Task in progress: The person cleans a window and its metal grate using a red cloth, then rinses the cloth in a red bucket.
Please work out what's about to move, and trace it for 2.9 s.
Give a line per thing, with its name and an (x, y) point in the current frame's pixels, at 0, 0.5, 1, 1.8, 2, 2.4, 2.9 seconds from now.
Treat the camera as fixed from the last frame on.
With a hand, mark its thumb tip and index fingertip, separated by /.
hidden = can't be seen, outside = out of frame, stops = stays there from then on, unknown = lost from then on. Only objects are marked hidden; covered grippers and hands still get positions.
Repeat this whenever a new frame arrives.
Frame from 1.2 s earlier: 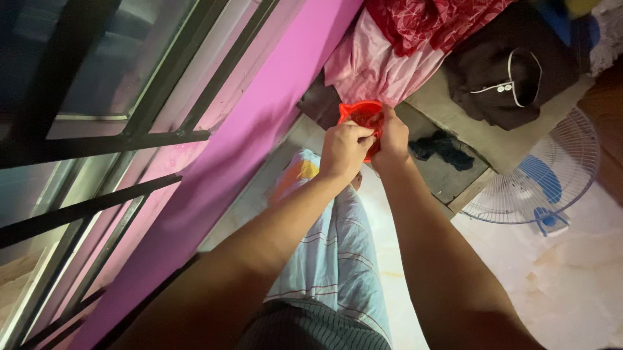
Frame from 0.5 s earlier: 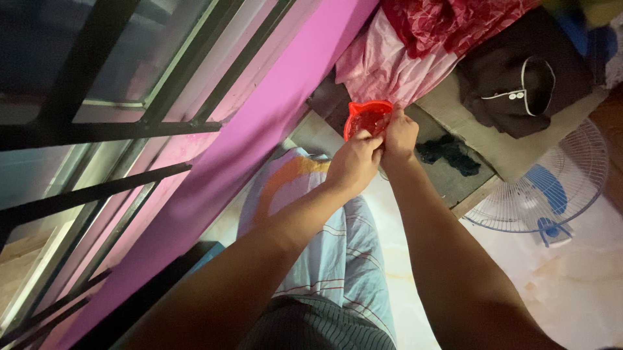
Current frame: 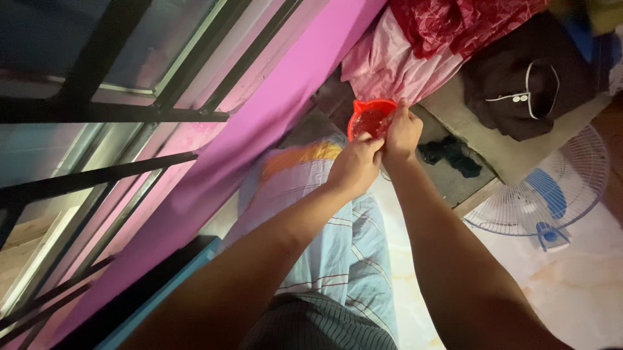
red cloth: (385, 137) (382, 137) (385, 134) (394, 137) (403, 127) (425, 129) (310, 189)
left hand: (379, 152)/(383, 143) (378, 155)/(381, 144) (376, 155)/(382, 142) (352, 158)/(356, 141) (332, 174)/(335, 158) (313, 175)/(323, 155) (108, 41)/outside
right hand: (407, 99)/(391, 119) (404, 99)/(394, 118) (411, 94)/(404, 118) (406, 109)/(414, 102) (397, 121)/(406, 112) (435, 126)/(431, 90) (311, 171)/(260, 164)

